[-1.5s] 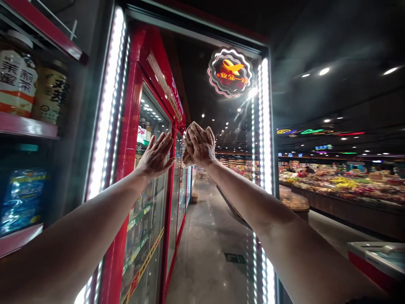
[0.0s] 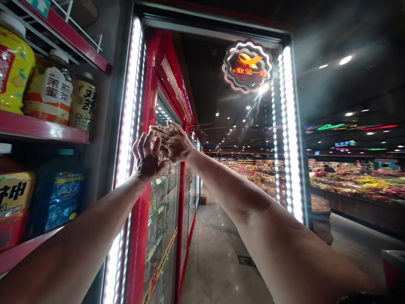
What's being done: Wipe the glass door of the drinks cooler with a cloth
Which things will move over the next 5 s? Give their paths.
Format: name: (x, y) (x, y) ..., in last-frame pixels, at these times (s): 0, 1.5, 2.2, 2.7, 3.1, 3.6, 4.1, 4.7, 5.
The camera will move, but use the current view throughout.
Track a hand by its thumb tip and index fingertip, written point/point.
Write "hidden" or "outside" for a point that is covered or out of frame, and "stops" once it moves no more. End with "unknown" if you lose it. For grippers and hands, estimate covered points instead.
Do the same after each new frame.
beige cleaning cloth: (166, 139) (198, 130) (236, 130) (261, 135) (270, 138) (283, 143) (275, 132) (246, 129) (253, 124)
right hand: (160, 152)/(148, 137) (187, 130)/(190, 114) (227, 131)/(229, 118) (253, 134)/(255, 123) unknown

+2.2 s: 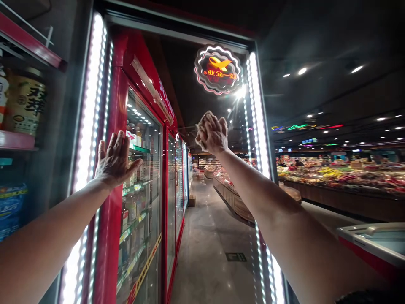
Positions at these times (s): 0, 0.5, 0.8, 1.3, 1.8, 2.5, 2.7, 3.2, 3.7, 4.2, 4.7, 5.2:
beige cleaning cloth: (208, 131) (231, 135) (239, 138) (251, 142) (244, 131) (218, 129) (224, 125) (214, 123) (200, 123) (183, 123) (154, 132) (139, 129)
left hand: (141, 159)/(129, 134) (139, 158)/(127, 136) (139, 159)/(129, 136) (140, 159)/(130, 136) (140, 159)/(129, 136) (138, 155)/(130, 137) (136, 144)/(126, 130) (135, 146)/(125, 127) (134, 146)/(125, 129) (134, 146)/(125, 129) (133, 146)/(123, 129) (133, 147)/(116, 125)
right hand: (199, 132)/(201, 120) (224, 135)/(226, 123) unknown

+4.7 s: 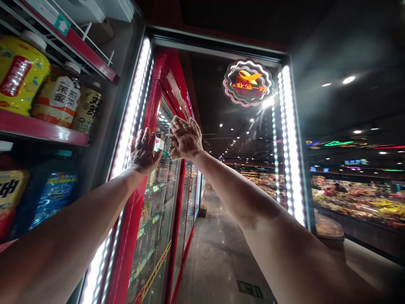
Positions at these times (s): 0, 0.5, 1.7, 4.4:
beige cleaning cloth: (181, 139) (168, 135) (166, 125) hidden
left hand: (161, 150)/(154, 133) (162, 151)/(149, 129) (168, 154)/(152, 128) (173, 138)/(159, 121)
right hand: (174, 137)/(171, 123) (160, 138)/(153, 127) (156, 128)/(155, 113) unknown

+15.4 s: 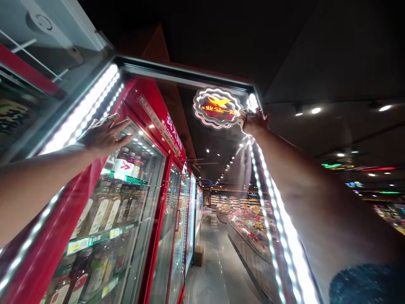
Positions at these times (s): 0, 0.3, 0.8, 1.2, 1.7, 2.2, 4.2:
beige cleaning cloth: hidden (245, 135) (231, 142) (217, 160) (241, 202) (254, 229) hidden
glass cooler door with LED strips: (161, 224) (161, 232) (159, 249) (159, 261) outside outside hidden
left hand: (133, 135)/(128, 120) (132, 140)/(122, 123) (130, 165)/(112, 145) (129, 177)/(113, 155) (130, 222)/(116, 189) (145, 268)/(128, 226) unknown

